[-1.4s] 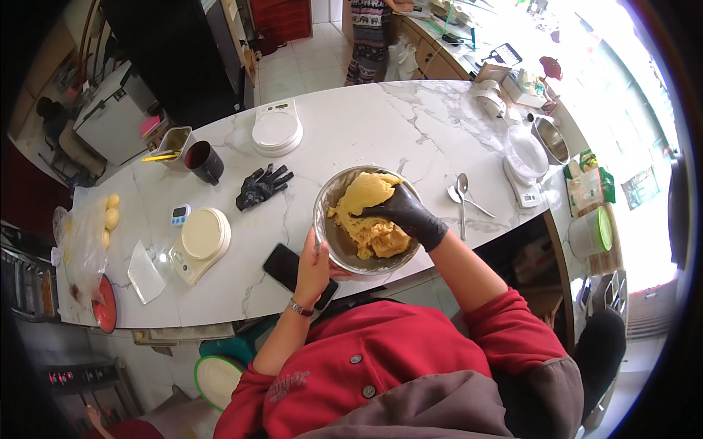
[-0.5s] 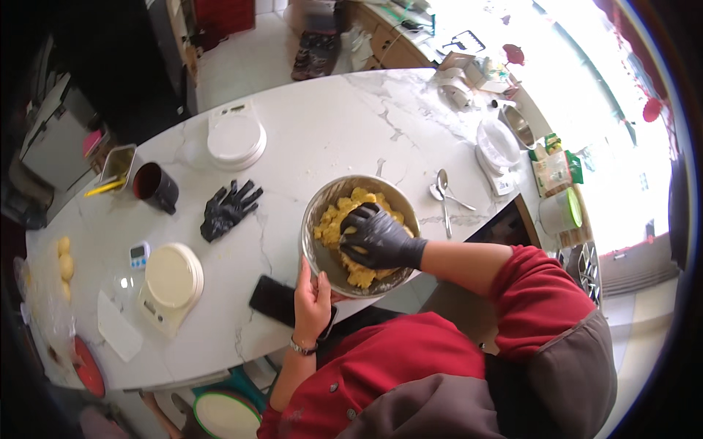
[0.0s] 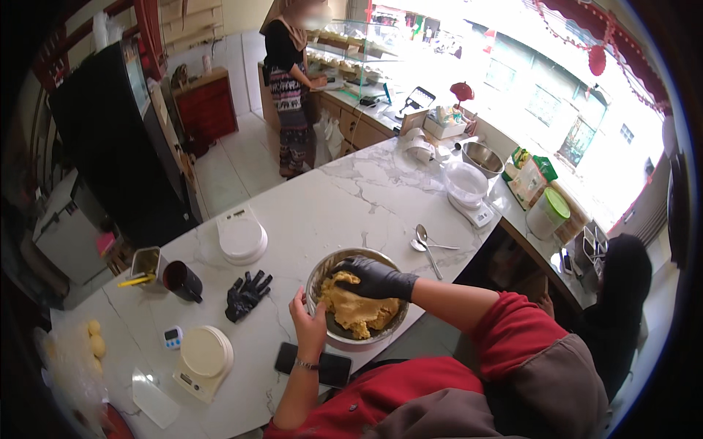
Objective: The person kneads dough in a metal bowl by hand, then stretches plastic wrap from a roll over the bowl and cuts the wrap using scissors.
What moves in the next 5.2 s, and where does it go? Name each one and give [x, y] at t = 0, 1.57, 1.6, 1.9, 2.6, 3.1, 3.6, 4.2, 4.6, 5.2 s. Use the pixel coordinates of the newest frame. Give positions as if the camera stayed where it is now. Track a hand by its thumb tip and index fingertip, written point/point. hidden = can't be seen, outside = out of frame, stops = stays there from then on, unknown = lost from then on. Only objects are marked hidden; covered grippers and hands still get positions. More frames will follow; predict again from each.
yellow dough: [358, 304] [376, 314] [373, 313] [371, 307] [374, 304] [381, 304] [378, 309] [375, 308] [360, 304] [368, 305]
left hand: [320, 305]/[301, 290] [313, 294]/[310, 292] [312, 295]/[309, 292] [316, 296]/[311, 294] [317, 290]/[316, 293] [319, 290]/[317, 292] [316, 292]/[313, 294] [321, 289]/[321, 292] [315, 286]/[314, 288] [316, 288]/[315, 289]
right hand: [341, 284]/[341, 281] [362, 318]/[357, 304] [364, 317]/[358, 303] [382, 309]/[369, 296] [347, 273]/[351, 277] [337, 290]/[333, 300] [386, 314]/[369, 306] [373, 311]/[351, 298] [397, 324]/[362, 297] [352, 325]/[339, 313]

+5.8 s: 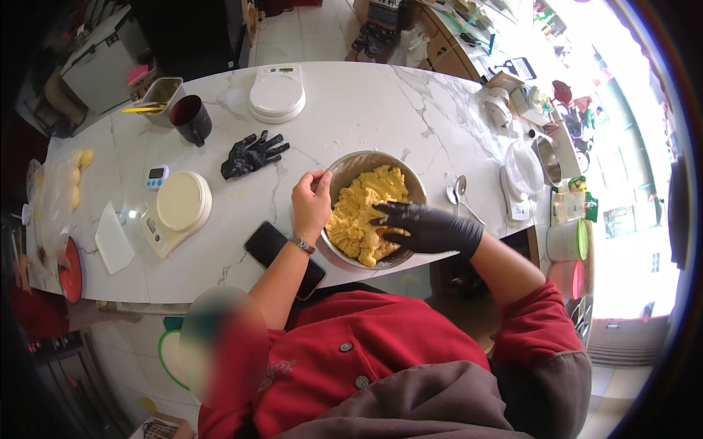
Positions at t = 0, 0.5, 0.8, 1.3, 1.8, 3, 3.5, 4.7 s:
large metal mixing bowl: [371, 210] [373, 213] [373, 206] [374, 207] [372, 212] [361, 203] [351, 200] [347, 193]
yellow dough: [366, 215] [369, 222] [366, 212] [369, 212] [369, 221] [357, 208] [350, 207] [350, 209]
left hand: [329, 174]/[326, 175] [328, 178]/[327, 180] [325, 174]/[323, 175] [326, 178]/[320, 177] [324, 179]/[321, 177] [304, 181]/[299, 173] [294, 217]/[289, 205] [289, 189]/[290, 185]
right hand: [387, 241]/[377, 220] [338, 213]/[337, 203] [354, 201]/[352, 188] [349, 167]/[353, 169] [356, 231]/[352, 213] [341, 217]/[347, 211] [359, 216]/[361, 216] [357, 198]/[343, 190]

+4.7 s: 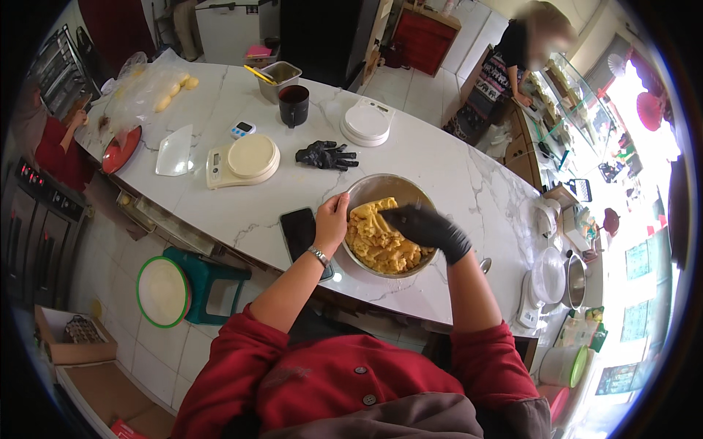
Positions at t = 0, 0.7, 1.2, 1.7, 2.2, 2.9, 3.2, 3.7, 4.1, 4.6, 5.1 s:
left hand: [345, 196]/[346, 196] [351, 198]/[350, 199] [348, 212]/[343, 201] [353, 211]/[351, 204] [367, 205]/[363, 201] [340, 197]/[339, 196] [341, 201]/[338, 200] [341, 202]/[337, 197] [334, 200]/[333, 197] [342, 202]/[340, 197] [343, 202]/[342, 198]
right hand: [395, 229]/[387, 218] [384, 229]/[385, 230] [398, 204]/[396, 206] [377, 238]/[378, 219] [394, 229]/[391, 229] [412, 214]/[413, 218] [375, 195]/[372, 200] [389, 252]/[385, 233] [385, 191]/[390, 199] [383, 225]/[388, 232] [368, 236]/[375, 236]

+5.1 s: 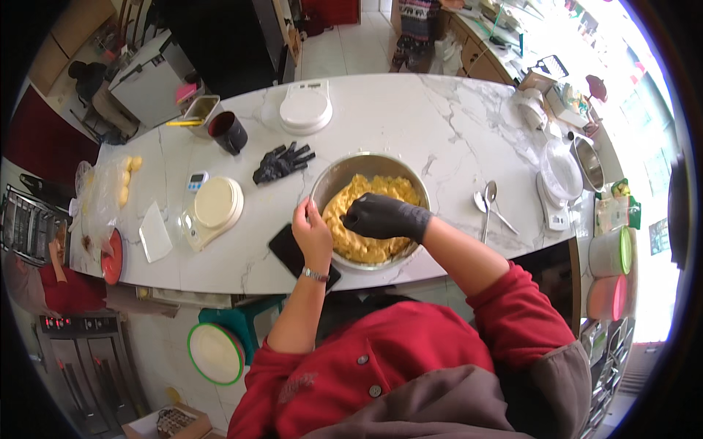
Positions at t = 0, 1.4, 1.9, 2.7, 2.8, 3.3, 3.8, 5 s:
yellow dough: [370, 219] [369, 231] [368, 216] [365, 217] [372, 220] [368, 225] [353, 212] [365, 216]
left hand: [310, 203]/[309, 198] [325, 202]/[326, 197] [323, 192]/[325, 187] [321, 191]/[322, 186] [325, 192]/[327, 186] [321, 199]/[323, 194] [317, 199]/[317, 196] [334, 242]/[327, 215]
right hand: [349, 225]/[356, 221] [402, 225]/[368, 200] [373, 196]/[367, 179] [400, 242]/[400, 190] [406, 240]/[402, 198] [394, 232]/[394, 220] [370, 204]/[374, 172] [388, 232]/[383, 207]

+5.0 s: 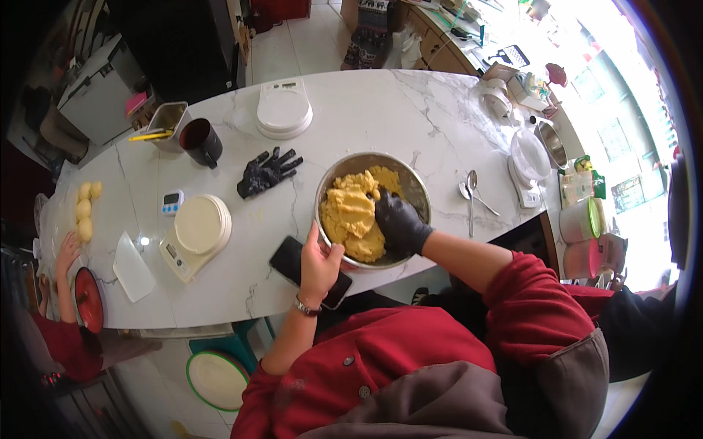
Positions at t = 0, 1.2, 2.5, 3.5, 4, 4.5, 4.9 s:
yellow dough: [358, 214] [359, 212] [360, 214] [368, 214] [373, 213] [370, 217] [374, 227]
left hand: [337, 246]/[323, 218] [332, 237]/[314, 212] [321, 201]/[318, 189] [344, 250]/[335, 221] [337, 246]/[319, 216] [325, 217]/[315, 205] [324, 204]/[320, 204]
right hand: [382, 227]/[373, 203] [385, 240]/[368, 214] [371, 230]/[364, 214] [366, 233]/[347, 222] [404, 225]/[395, 190] [389, 189]/[381, 182] [367, 221]/[363, 207]

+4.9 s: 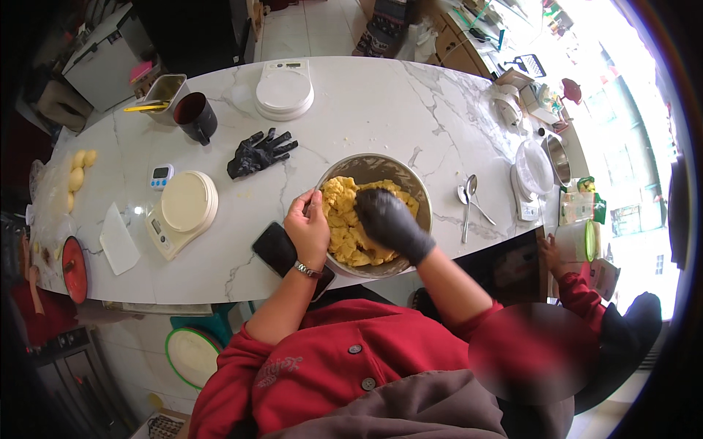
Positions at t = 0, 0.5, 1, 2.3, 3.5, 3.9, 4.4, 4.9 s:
left hand: [317, 192]/[313, 191] [316, 188]/[313, 187] [321, 174]/[320, 172] [306, 200]/[308, 191] [321, 188]/[326, 181] [323, 176]/[328, 173] [329, 175]/[329, 174] [325, 176]/[324, 177]
right hand: [359, 216]/[358, 200] [371, 174]/[373, 176] [362, 233]/[357, 214] [325, 176]/[331, 181] [347, 233]/[342, 212] [327, 224]/[325, 217] [366, 209]/[358, 179] [344, 201]/[341, 191]

